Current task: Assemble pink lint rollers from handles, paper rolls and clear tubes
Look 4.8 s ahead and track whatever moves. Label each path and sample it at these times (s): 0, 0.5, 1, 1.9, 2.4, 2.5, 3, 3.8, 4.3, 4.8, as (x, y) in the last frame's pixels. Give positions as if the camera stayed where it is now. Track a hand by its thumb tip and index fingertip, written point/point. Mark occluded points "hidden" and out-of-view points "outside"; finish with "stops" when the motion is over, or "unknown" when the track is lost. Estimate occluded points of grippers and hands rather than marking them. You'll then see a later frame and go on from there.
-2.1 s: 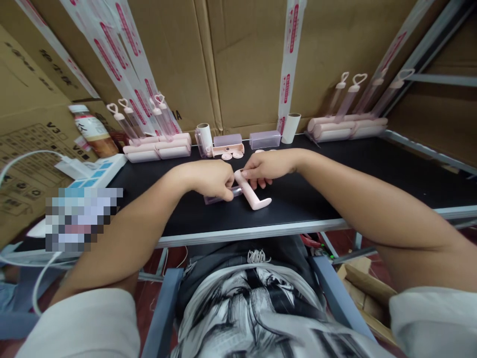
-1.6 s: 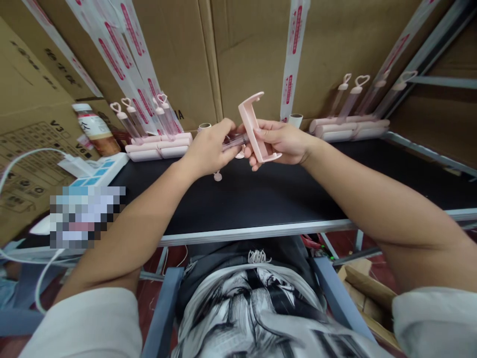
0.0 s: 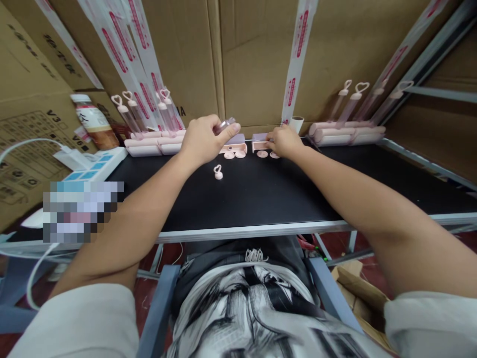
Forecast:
pink roller holder frame: (262, 145) (266, 147) (263, 146) (272, 148) stops
clear pink handle tube: (224, 125) (223, 126) (233, 121) (285, 127) (279, 130) (281, 129) (280, 132) (274, 136) stops
pink heart-loop cap: (218, 173) (218, 173) (218, 173) (234, 167) hidden hidden hidden (264, 151) stops
left hand: (238, 127)/(218, 138) (237, 127)/(218, 137) (230, 137)/(231, 133) (232, 164)/(233, 166) (263, 138)/(269, 132) (264, 145)/(269, 135) (265, 147)/(267, 134) (219, 76)/(223, 79) (253, 63)/(256, 79) (257, 82)/(266, 90)
right hand: (266, 144)/(267, 142) (271, 147)/(272, 145) (260, 143)/(260, 143) (275, 135)/(282, 134) (272, 135)/(279, 137) (271, 133)/(280, 137) (272, 134)/(280, 137) (261, 116)/(277, 127) (279, 153)/(289, 158) (280, 159)/(292, 165)

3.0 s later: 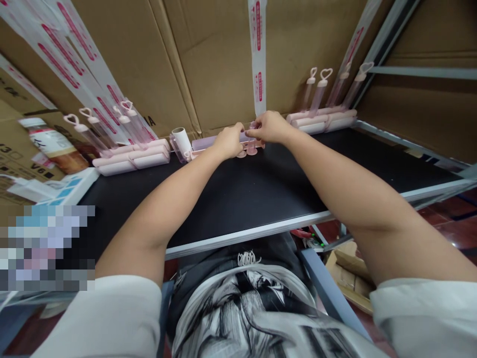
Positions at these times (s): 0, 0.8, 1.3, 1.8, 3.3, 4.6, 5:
clear pink handle tube: (177, 149) (177, 149) (177, 149) (177, 149) (177, 149) hidden (159, 144)
pink heart-loop cap: (189, 156) (189, 156) (189, 156) (189, 156) (189, 156) (188, 155) (203, 157)
left hand: (242, 148)/(243, 134) (174, 83)/(179, 86) (204, 66)/(212, 82) (215, 84)/(228, 91) (172, 185)/(159, 168) unknown
right hand: (246, 134)/(255, 136) (222, 121)/(240, 129) (251, 153)/(262, 158) (253, 160)/(265, 165) (225, 183)/(237, 188) (195, 154)/(192, 155) (186, 158)/(187, 159)

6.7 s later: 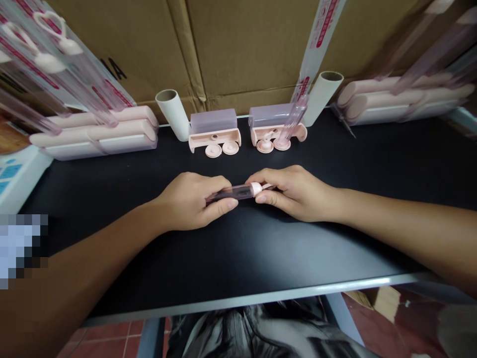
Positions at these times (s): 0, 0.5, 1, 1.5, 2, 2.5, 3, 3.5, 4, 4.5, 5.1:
clear pink handle tube: (229, 194) (228, 193) (230, 196) (234, 195) (235, 195) (225, 179) (171, 158) (225, 194) (230, 178) (211, 193) (211, 193)
pink heart-loop cap: (260, 188) (259, 189) (258, 192) (256, 194) (256, 194) (259, 179) (181, 203) hidden hidden hidden (167, 202)
round pink end plug: (213, 150) (213, 150) (213, 150) (213, 150) (213, 150) (213, 150) (213, 150) (213, 150) (213, 150) (208, 165) (258, 179)
left hand: (231, 202)/(226, 198) (234, 201)/(237, 192) (238, 203)/(231, 197) (239, 204)/(230, 199) (241, 203)/(232, 198) (231, 189)/(225, 169) (183, 130)/(192, 144) (233, 200)/(225, 187) (228, 174)/(210, 153) (207, 170)/(203, 179) (246, 190)/(252, 199)
right hand: (253, 201)/(248, 193) (251, 200)/(250, 194) (249, 202)/(251, 199) (246, 203)/(255, 202) (245, 202)/(257, 203) (255, 181)/(254, 189) (251, 188)/(244, 177) (250, 193)/(245, 191) (251, 194)/(245, 193) (251, 194)/(246, 195) (258, 198)/(240, 171)

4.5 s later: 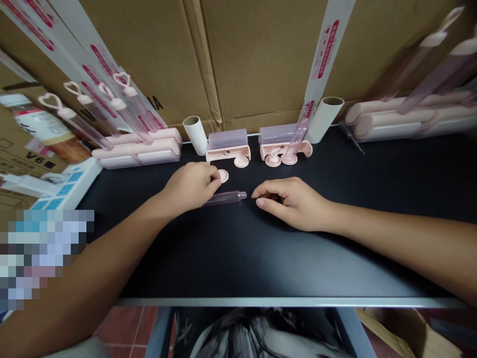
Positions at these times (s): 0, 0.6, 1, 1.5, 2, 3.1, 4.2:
round pink end plug: (222, 176) (264, 188) (266, 176) (266, 174) (265, 177) (266, 183) hidden
white paper roll: (196, 135) (196, 135) (196, 135) (187, 125) (233, 167) (236, 173) (270, 144)
left hand: (221, 180)/(217, 187) (253, 197)/(258, 206) (220, 139)/(214, 131) (192, 120)/(173, 103) (212, 164)/(208, 151) (216, 164)/(214, 157) (231, 164)/(234, 161)
right hand: (258, 202)/(254, 203) (262, 204)/(248, 181) (263, 186)/(257, 173) (263, 180)/(256, 172) (261, 187)/(253, 172) (264, 190)/(250, 179) (292, 139)/(274, 160)

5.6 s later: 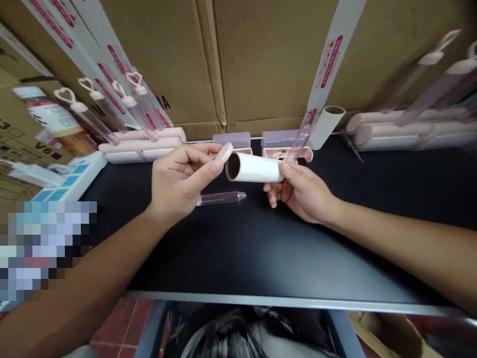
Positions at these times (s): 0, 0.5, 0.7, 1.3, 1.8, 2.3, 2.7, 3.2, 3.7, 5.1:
round pink end plug: (224, 154) (230, 160) (231, 163) (233, 162) (238, 156) (240, 146) (243, 145) (241, 148) (239, 152) (223, 171)
white paper roll: (255, 168) (258, 167) (257, 168) (257, 167) (259, 166) (258, 159) (261, 158) (260, 160) (259, 161) (248, 186)
pink roller holder frame: (242, 151) (242, 151) (242, 151) (242, 151) (242, 151) (242, 151) (242, 151) (224, 165) (221, 162) (231, 213)
left hand: (229, 161)/(213, 168) (235, 173)/(220, 166) (235, 180)/(226, 158) (235, 187)/(236, 154) (248, 208)/(236, 129) (213, 171)/(212, 147) (208, 172)/(212, 165) (212, 171)/(214, 163) (212, 172)/(217, 160) (232, 196)/(234, 148)
right hand: (280, 162)/(267, 172) (280, 161)/(266, 172) (279, 162)/(265, 172) (280, 164)/(265, 172) (279, 163)/(267, 172) (281, 160)/(268, 170) (281, 159)/(268, 167) (281, 159)/(267, 168) (281, 160)/(266, 167) (263, 204)/(269, 195)

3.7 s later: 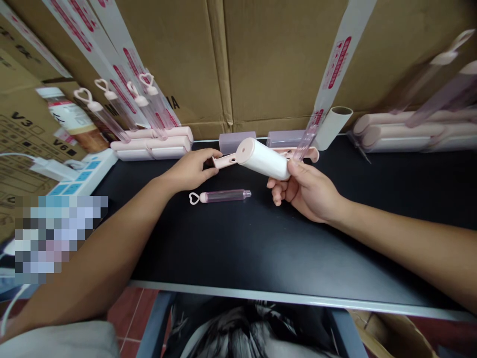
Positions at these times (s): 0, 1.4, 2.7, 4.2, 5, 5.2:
round pink end plug: (245, 151) (229, 169) hidden (264, 235) (262, 202) (252, 185)
white paper roll: (265, 160) (253, 184) (272, 206) (280, 200) (279, 187) (271, 183)
pink roller holder frame: (227, 160) (242, 205) (251, 214) (265, 189) (263, 179) (243, 177)
left hand: (217, 170)/(223, 159) (239, 192)/(240, 147) (270, 194)/(261, 149) (261, 239)/(241, 227) (262, 210)/(256, 193) (253, 204)/(253, 163)
right hand: (286, 159)/(271, 166) (268, 201)/(274, 193) (260, 260)/(255, 188) (260, 257)/(264, 189) (262, 222)/(274, 169) (268, 200)/(268, 170)

